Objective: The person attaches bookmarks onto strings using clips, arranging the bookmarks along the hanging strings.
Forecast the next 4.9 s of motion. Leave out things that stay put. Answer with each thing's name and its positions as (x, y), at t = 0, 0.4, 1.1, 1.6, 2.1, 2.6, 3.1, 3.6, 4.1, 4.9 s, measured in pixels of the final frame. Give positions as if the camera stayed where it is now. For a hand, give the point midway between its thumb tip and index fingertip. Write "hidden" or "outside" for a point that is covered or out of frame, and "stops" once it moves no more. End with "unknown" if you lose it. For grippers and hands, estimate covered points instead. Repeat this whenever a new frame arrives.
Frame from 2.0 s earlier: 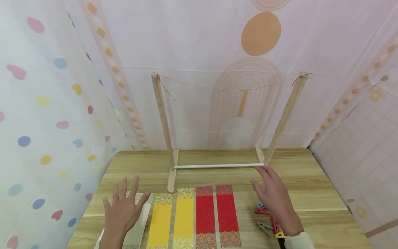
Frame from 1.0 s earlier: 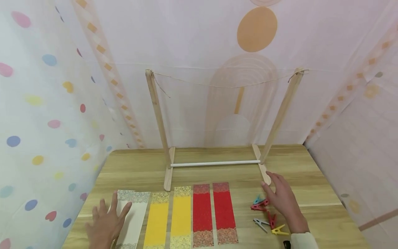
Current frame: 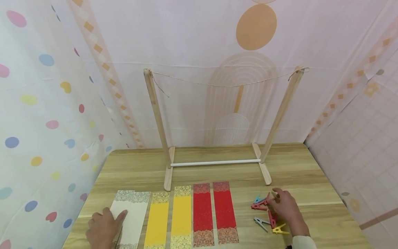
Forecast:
cream bookmark with patterned ends: (117, 213) (115, 214) (114, 213) (113, 213) (116, 212) (117, 201) (119, 191) (123, 184) (128, 174) (145, 160)
red clothespin: (266, 200) (268, 200) (269, 199) (272, 198) (272, 192) (267, 187) (264, 186) (264, 172) (263, 163) (257, 138)
left hand: (110, 214) (106, 217) (105, 215) (105, 211) (99, 205) (100, 194) (101, 185) (106, 178) (113, 169) (131, 157)
right hand: (260, 193) (260, 200) (261, 199) (265, 195) (266, 188) (263, 183) (259, 179) (260, 167) (259, 158) (253, 134)

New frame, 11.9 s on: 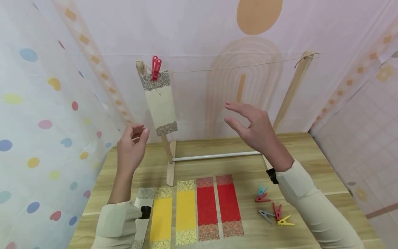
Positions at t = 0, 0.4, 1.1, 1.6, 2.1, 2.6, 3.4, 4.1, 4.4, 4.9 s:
cream bookmark with patterned ends: (144, 211) (144, 211) (144, 211) (144, 211) (144, 211) (144, 211) (141, 221) (138, 219) (135, 219) (137, 214)
turquoise clothespin: (262, 191) (262, 191) (262, 191) (262, 191) (262, 191) (262, 191) (262, 190) (262, 187) (263, 186) (265, 181)
left hand: (138, 128) (137, 136) (138, 156) (139, 167) (140, 179) (139, 188) (133, 207) (131, 209) (132, 207) (129, 199)
right hand: (216, 113) (229, 127) (243, 148) (246, 154) (249, 166) (253, 180) (254, 188) (256, 185) (257, 184) (260, 177)

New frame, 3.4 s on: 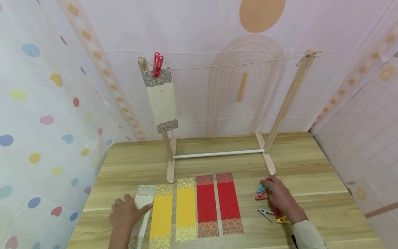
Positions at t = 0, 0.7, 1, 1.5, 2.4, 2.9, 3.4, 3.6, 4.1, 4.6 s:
cream bookmark with patterned ends: (142, 216) (139, 215) (136, 215) (138, 210) (138, 196) (142, 181) (147, 169) (148, 165) (153, 154) (158, 142)
turquoise clothespin: (262, 188) (262, 185) (263, 184) (265, 179) (265, 169) (265, 159) (263, 147) (263, 141) (258, 122) (248, 98)
left hand: (134, 204) (132, 206) (132, 204) (129, 196) (126, 179) (129, 164) (136, 154) (137, 151) (142, 140) (148, 130)
right hand: (254, 186) (256, 184) (257, 183) (260, 176) (261, 167) (261, 157) (262, 145) (262, 140) (257, 121) (249, 97)

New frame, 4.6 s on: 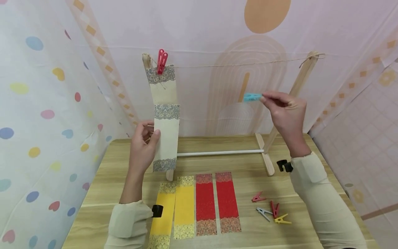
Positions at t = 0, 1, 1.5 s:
cream bookmark with patterned ends: (166, 138) (175, 118) (178, 108)
turquoise clothespin: (252, 98) (213, 63) (195, 61)
left hand: (149, 128) (156, 108) (159, 100)
right hand: (252, 97) (213, 60) (192, 56)

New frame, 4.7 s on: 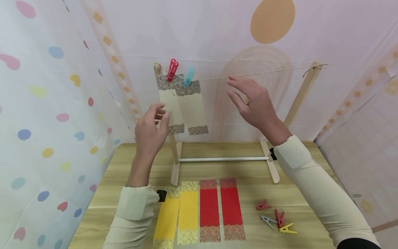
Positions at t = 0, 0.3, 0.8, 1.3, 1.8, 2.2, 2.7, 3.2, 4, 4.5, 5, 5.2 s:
yellow bookmark with patterned ends: (167, 218) (167, 218) (167, 218) (167, 218) (167, 218) (167, 218) (169, 218) (166, 219) (159, 218) (159, 217) (159, 214) (158, 212)
red clothespin: (262, 206) (262, 206) (262, 206) (262, 206) (262, 206) (262, 206) (264, 203) (265, 202) (267, 195) (267, 196) (269, 194) (268, 192)
left hand: (158, 110) (157, 117) (166, 135) (162, 159) (162, 179) (160, 191) (160, 197) (157, 203) (151, 208) (153, 208) stops
right hand: (219, 87) (235, 95) (240, 127) (245, 150) (250, 171) (254, 186) (255, 197) (257, 200) (259, 195) (260, 196) (262, 194) (262, 191)

